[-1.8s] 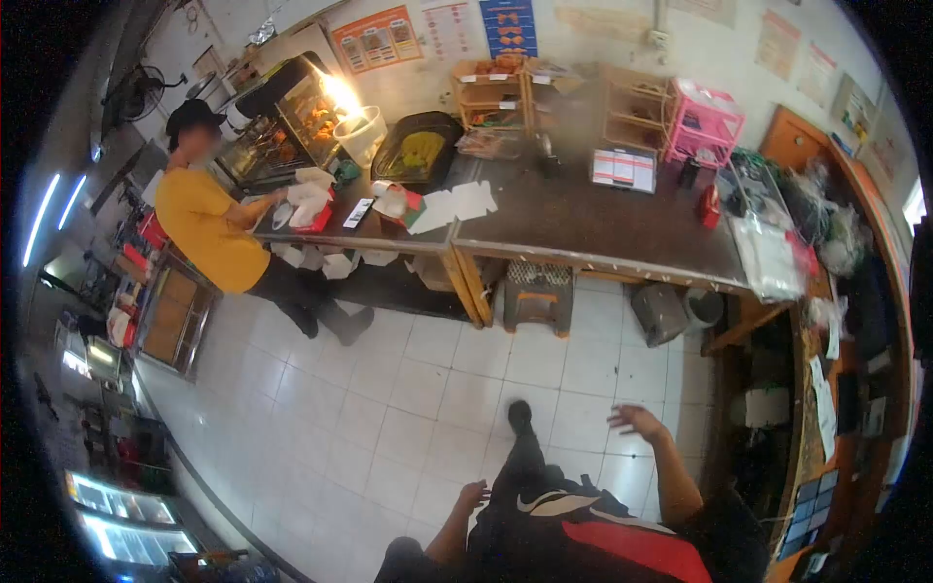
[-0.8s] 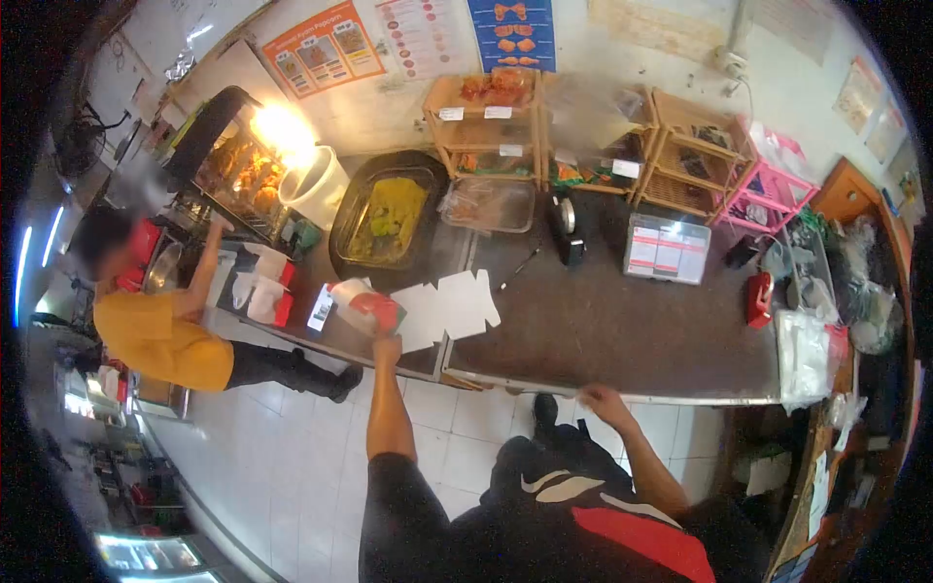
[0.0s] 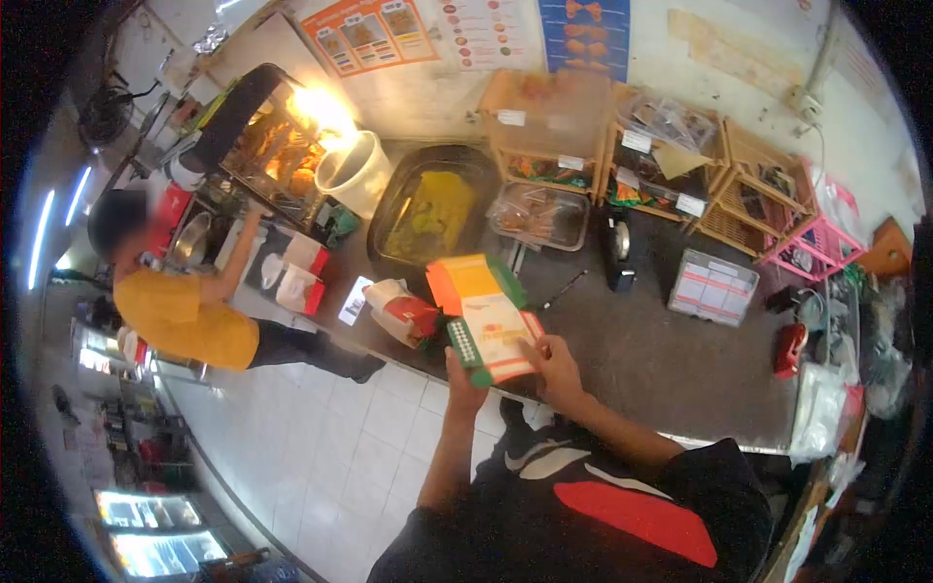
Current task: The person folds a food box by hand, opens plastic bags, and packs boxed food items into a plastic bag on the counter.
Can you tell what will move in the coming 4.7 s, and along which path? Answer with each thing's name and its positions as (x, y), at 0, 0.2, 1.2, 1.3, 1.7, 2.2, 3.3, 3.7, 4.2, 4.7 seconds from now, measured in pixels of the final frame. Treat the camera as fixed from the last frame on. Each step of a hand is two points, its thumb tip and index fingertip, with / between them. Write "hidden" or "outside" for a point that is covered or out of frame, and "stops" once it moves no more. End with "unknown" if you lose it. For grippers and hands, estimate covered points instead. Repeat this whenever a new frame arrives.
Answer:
orange, yellow, green and white cardboard food box: (483, 316) (498, 315) (589, 355) (590, 345) (574, 333) (551, 362) (530, 358) (508, 362) (493, 423) (492, 359)
left hand: (470, 346)/(489, 333) (492, 365)/(498, 356) (512, 350)/(518, 335) (514, 358)/(527, 340) (512, 363)/(532, 345) (513, 352)/(515, 345) (468, 375)/(477, 370) (451, 387)/(461, 382) (451, 415)/(462, 401) (466, 354)/(471, 340)
right hand: (525, 367)/(523, 345) (518, 403)/(511, 375) (531, 363)/(523, 357) (533, 365)/(525, 358) (532, 368)/(525, 367) (545, 364)/(539, 361) (480, 385)/(469, 382) (464, 394)/(457, 388) (483, 411)/(480, 394) (483, 383)/(473, 359)

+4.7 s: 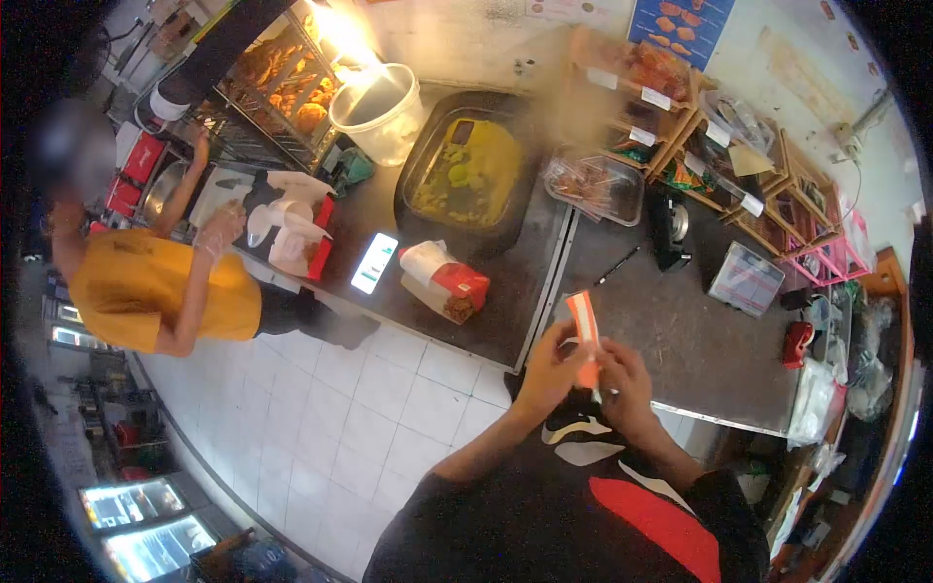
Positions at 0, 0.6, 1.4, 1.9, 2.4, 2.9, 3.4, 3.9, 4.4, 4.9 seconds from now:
orange, yellow, green and white cardboard food box: (586, 344) (642, 345) (670, 348) (680, 340) (677, 336) (663, 339) (702, 333) (716, 327) (715, 334) (724, 345)
left hand: (588, 345)/(587, 327) (629, 358)/(632, 351) (662, 355)/(663, 347) (669, 353)/(673, 342) (671, 352)/(676, 342) (651, 343)/(658, 342) (685, 345)/(691, 338) (688, 339)/(691, 334) (677, 372)/(686, 364) (698, 355)/(694, 333)
right hand: (597, 375)/(596, 351) (670, 372)/(674, 362) (694, 365)/(694, 364) (697, 362)/(700, 364) (696, 356)/(700, 357) (691, 364)/(692, 361) (708, 375)/(717, 365) (700, 368)/(717, 351) (737, 342)/(716, 325) (698, 401)/(723, 367)

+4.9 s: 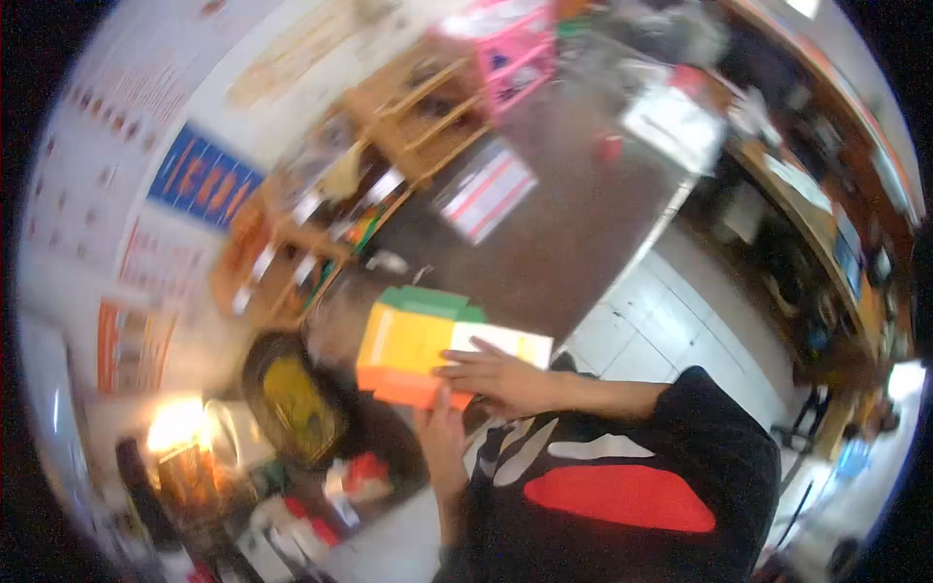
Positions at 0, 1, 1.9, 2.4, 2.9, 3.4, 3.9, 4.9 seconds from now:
orange, yellow, green and white cardboard food box: (449, 350) (520, 281) (536, 361) (533, 340) (553, 370) (566, 357) (556, 371) (566, 386)
left hand: (439, 390)/(428, 371) (528, 309)/(519, 295) (520, 371)/(512, 369) (531, 367)/(521, 365) (533, 378)/(527, 370) (537, 380)/(536, 370) (545, 383)/(542, 370) (569, 378)/(563, 338)
right hand: (485, 406)/(449, 384) (581, 325)/(582, 292) (544, 328)/(535, 322) (534, 342)/(532, 328) (555, 341)/(542, 334) (567, 366)/(564, 367) (571, 373)/(564, 375) (593, 379)/(591, 379)

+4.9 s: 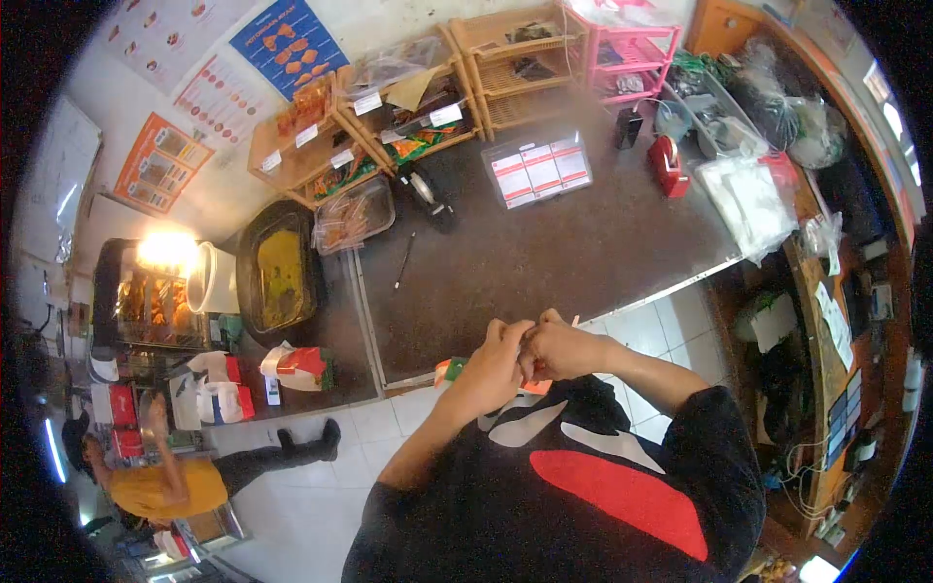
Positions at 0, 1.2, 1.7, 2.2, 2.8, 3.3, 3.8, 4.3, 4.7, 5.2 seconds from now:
orange, yellow, green and white cardboard food box: (507, 370) (495, 310) (501, 314) (500, 313) (487, 315) (506, 321) (521, 297) (536, 348) (532, 302) (532, 283)
left hand: (513, 364)/(527, 323) (493, 320)/(494, 292) (473, 309)/(470, 295) (490, 308)/(486, 297) (491, 322)/(489, 308) (506, 324)/(508, 313) (492, 313)/(497, 308) (508, 318)/(507, 313) (497, 313)/(493, 308) (503, 338)/(518, 314)
right hand: (537, 379)/(534, 378) (527, 327)/(521, 309) (525, 326)/(525, 309) (523, 311)/(533, 313) (511, 324)/(518, 321) (528, 326)/(533, 324) (553, 319)/(552, 288) (539, 329)/(543, 315) (536, 330)/(533, 320) (534, 335)/(531, 334)

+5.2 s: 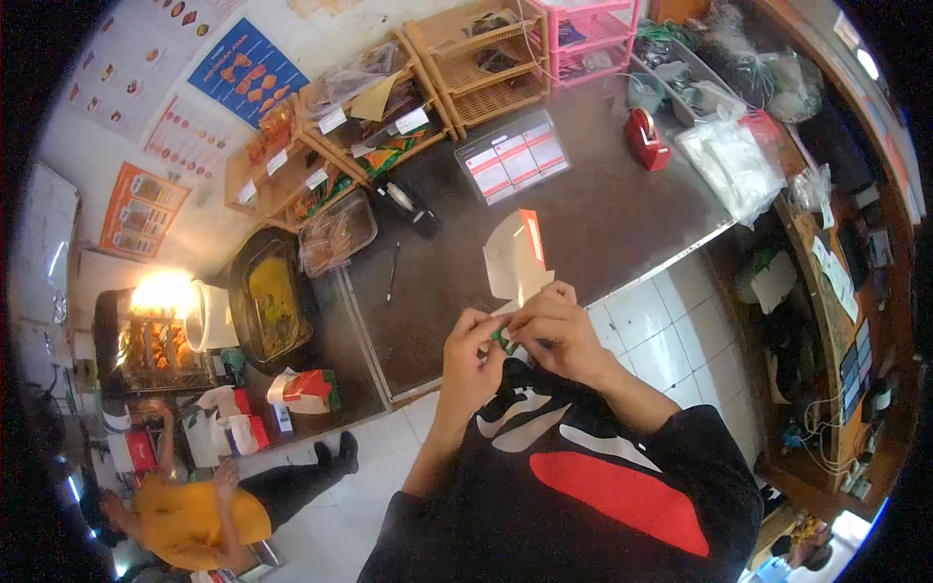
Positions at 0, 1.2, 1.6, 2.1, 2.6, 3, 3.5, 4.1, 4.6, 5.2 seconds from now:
orange, yellow, green and white cardboard food box: (516, 284) (523, 297) (521, 329) (531, 313) (479, 274) (508, 311) (632, 328) (783, 297) (800, 201) (800, 163)
left hand: (494, 343)/(507, 317) (473, 324)/(472, 295) (466, 346)/(474, 317) (502, 319)/(505, 316) (497, 302)/(500, 279) (528, 318)/(513, 296) (661, 348)/(656, 329) (779, 328)/(777, 313) (802, 209)/(799, 203) (804, 170)/(798, 164)
right hand: (525, 337)/(521, 337) (568, 287)/(562, 247) (546, 327)/(537, 317) (518, 319)/(504, 297) (526, 320)/(535, 300) (580, 326)/(582, 323) (681, 352)/(679, 349) (794, 338)/(808, 322) (825, 257)/(825, 245) (830, 180)/(832, 163)

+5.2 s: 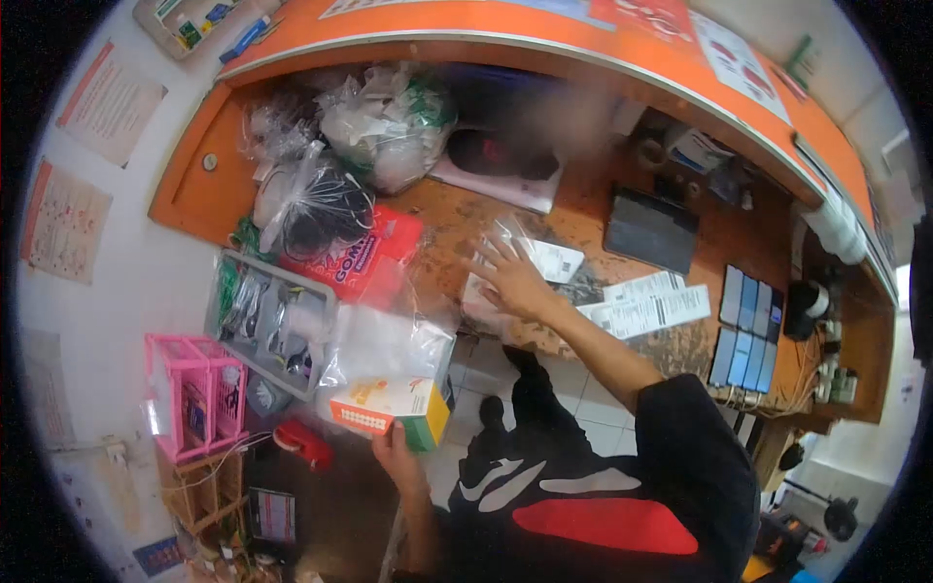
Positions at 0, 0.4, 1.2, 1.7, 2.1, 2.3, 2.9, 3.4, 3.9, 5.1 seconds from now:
orange, yellow, green and white cardboard food box: (391, 411) (407, 350) (354, 515) outside outside outside outside (330, 295) (313, 317) (254, 494)
left hand: (398, 423)/(393, 409) (420, 399)/(415, 393) (411, 470)/(421, 459) (397, 571)/(380, 569) (380, 582)/(378, 575) outside (299, 556)/(310, 548) (349, 527)/(355, 516) (362, 553)/(365, 547) outside
right hand: (495, 291)/(480, 259) (523, 286)/(514, 263) (445, 358)/(430, 330) (398, 561)/(375, 547) (360, 575)/(370, 570) (333, 570)/(340, 564) (308, 543)/(309, 536) (356, 268)/(363, 270) (355, 286)/(369, 279) (358, 531)/(336, 514)

